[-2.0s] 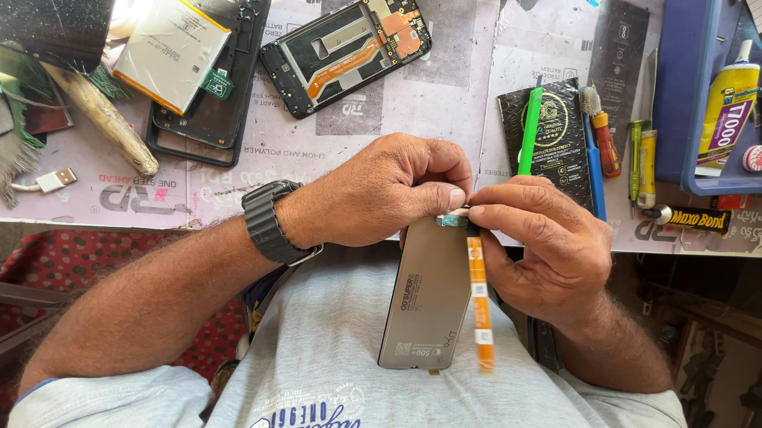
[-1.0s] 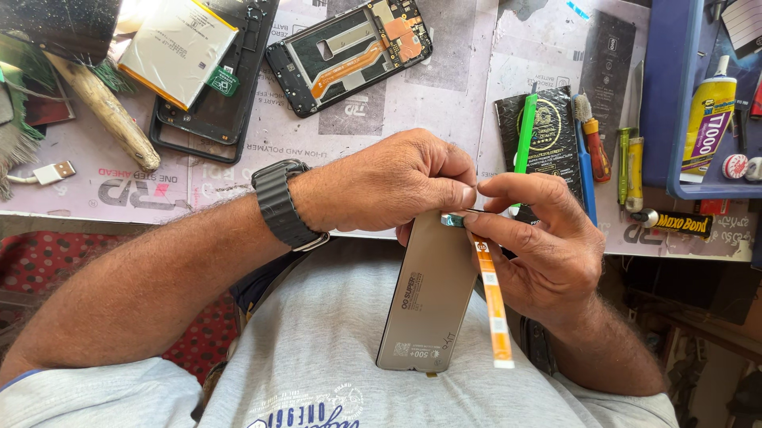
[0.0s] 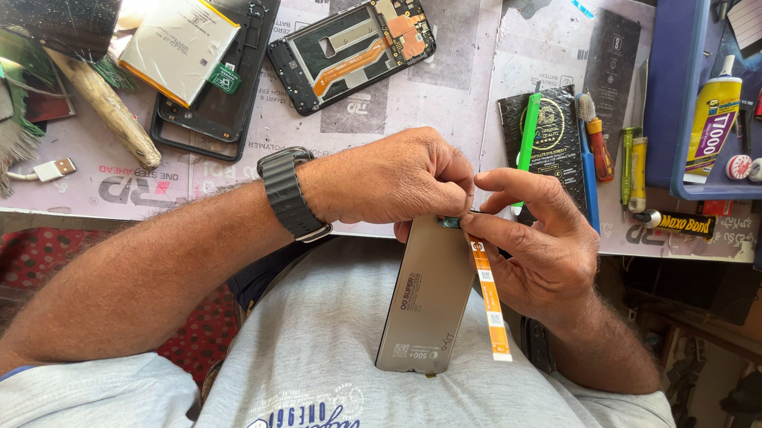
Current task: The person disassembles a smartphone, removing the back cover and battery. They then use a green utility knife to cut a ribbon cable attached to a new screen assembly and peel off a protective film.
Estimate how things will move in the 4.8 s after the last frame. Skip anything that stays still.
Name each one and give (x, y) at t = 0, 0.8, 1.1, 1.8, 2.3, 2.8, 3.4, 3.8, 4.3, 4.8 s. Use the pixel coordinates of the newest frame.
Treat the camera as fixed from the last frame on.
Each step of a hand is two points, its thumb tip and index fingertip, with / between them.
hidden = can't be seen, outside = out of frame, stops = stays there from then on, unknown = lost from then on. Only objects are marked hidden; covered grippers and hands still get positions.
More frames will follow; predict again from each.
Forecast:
right hand: (468, 229)/(467, 216) (460, 234)/(465, 216) (460, 236)/(467, 217) (487, 200)/(468, 205) (492, 233)/(487, 185) (477, 222)/(480, 206) (461, 237)/(470, 216) (463, 238)/(468, 217) (463, 235)/(477, 219) (459, 239)/(470, 223)

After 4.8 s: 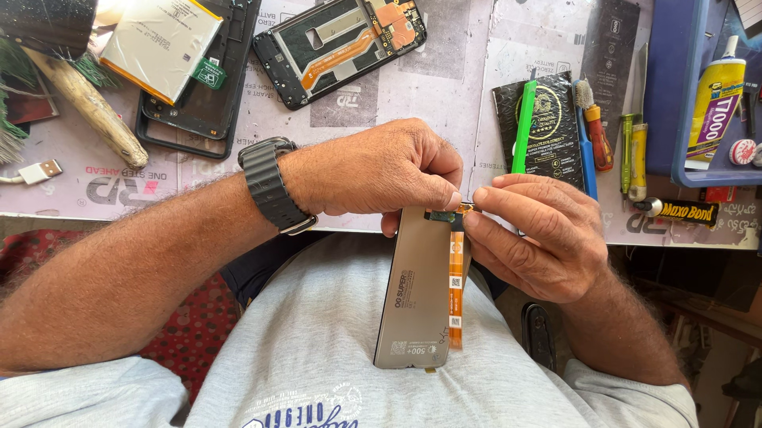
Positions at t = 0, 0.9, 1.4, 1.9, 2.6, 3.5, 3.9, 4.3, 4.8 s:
left hand: (456, 199)/(444, 220) (453, 197)/(441, 218) (450, 196)/(441, 218) (450, 191)/(443, 212) (441, 187)/(440, 212) (445, 189)/(443, 216) (444, 188)/(441, 217) (446, 186)/(440, 217) (450, 186)/(442, 219)
right hand: (454, 234)/(464, 218) (455, 221)/(460, 208) (460, 220)/(467, 201) (464, 209)/(471, 181) (457, 218)/(455, 202) (449, 227)/(454, 211) (453, 225)/(456, 214) stops

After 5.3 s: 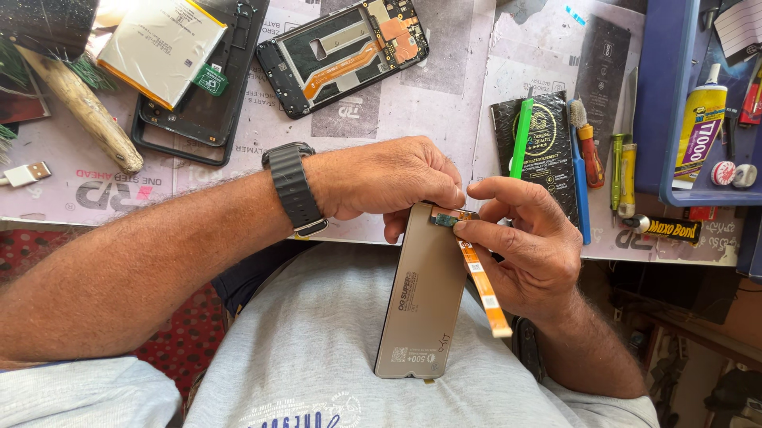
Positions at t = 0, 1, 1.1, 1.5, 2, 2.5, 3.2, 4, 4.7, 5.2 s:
right hand: (456, 233)/(459, 223) (457, 233)/(461, 221) (457, 231)/(461, 221) (450, 240)/(460, 220) (470, 227)/(466, 216) (491, 196)/(469, 197) (482, 201)/(472, 208) (472, 212)/(466, 209) (461, 218)/(466, 209) (455, 222)/(465, 208)

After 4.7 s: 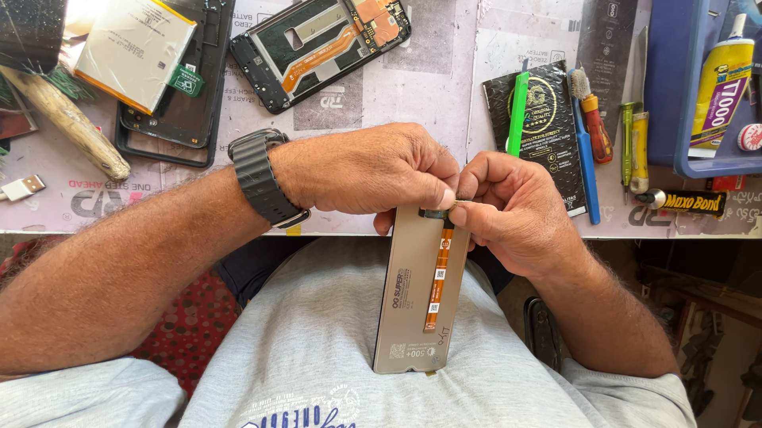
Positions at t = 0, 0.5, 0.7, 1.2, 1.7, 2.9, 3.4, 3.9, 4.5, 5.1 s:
left hand: (446, 202)/(439, 227) (444, 205)/(439, 226) (444, 206)/(440, 226) (434, 204)/(431, 228) (427, 211)/(428, 233) stops
right hand: (457, 209)/(464, 200) (451, 214)/(462, 199) (448, 221)/(459, 200) (455, 221)/(457, 201) (455, 216)/(462, 204) (460, 214)/(461, 195) (459, 227)/(459, 198) (457, 205)/(458, 199) (458, 218)/(458, 199) (454, 217)/(455, 198)

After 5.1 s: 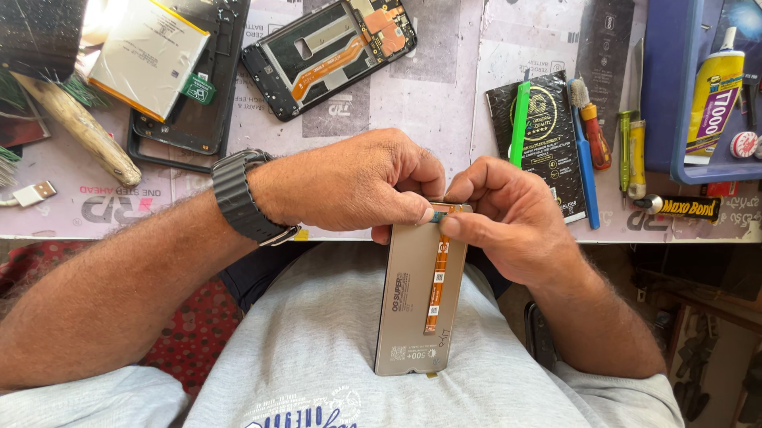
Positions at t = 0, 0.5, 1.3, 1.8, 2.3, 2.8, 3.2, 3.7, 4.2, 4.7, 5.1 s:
phone screen assembly with orange ribbon cable: (420, 290) (422, 284) (427, 276) (424, 277) (446, 181) (460, 160) (448, 171) (449, 175) (448, 172) (453, 164) (452, 174)
left hand: (429, 217)/(430, 232) (433, 197)/(429, 222) (427, 199)/(428, 211) (413, 203)/(425, 216) (395, 113)/(414, 120) (408, 118)/(401, 128) (399, 92)/(395, 131) (400, 121)/(399, 121) (403, 108)/(399, 119) (399, 122)/(402, 121) (420, 174)/(436, 87)
right hand: (453, 222)/(454, 203) (465, 209)/(456, 193) (455, 194)/(446, 182) (445, 219)/(444, 191) (489, 217)/(459, 175) (507, 195)/(492, 170) (499, 198)/(490, 175) (502, 197)/(492, 176) (500, 199)/(489, 175) (501, 177)/(494, 164) (495, 180)/(491, 172)

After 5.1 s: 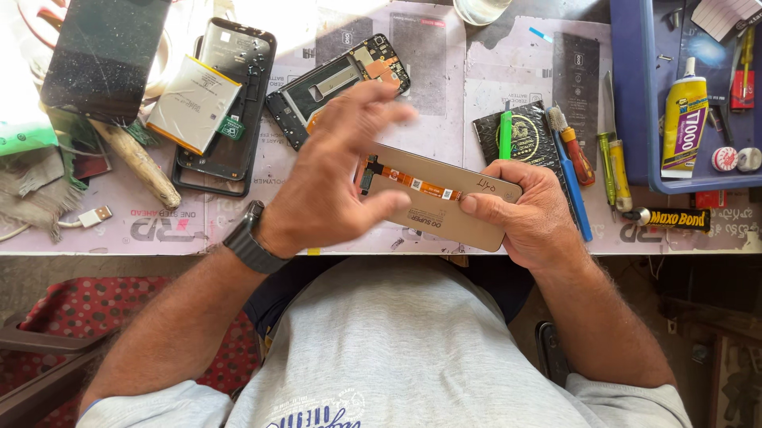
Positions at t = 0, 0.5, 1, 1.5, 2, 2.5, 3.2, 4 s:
phone screen assembly with orange ribbon cable: (436, 197) (426, 200) (429, 195) (429, 190) (430, 226) (435, 230) (436, 228) (430, 220)
left hand: (402, 194)/(405, 125) (382, 168)/(377, 157) (323, 127)/(332, 134) (361, 154)/(368, 166) (395, 186)/(404, 188) (401, 191)/(405, 192) (402, 184)/(403, 186) (400, 180)/(400, 182)
right hand: (471, 199)/(469, 194) (474, 194)/(469, 186) (475, 191)/(469, 186) (487, 189)/(473, 184) (419, 183)/(417, 184) (414, 184)/(412, 184) (416, 169)/(414, 180) (411, 168)/(412, 179)

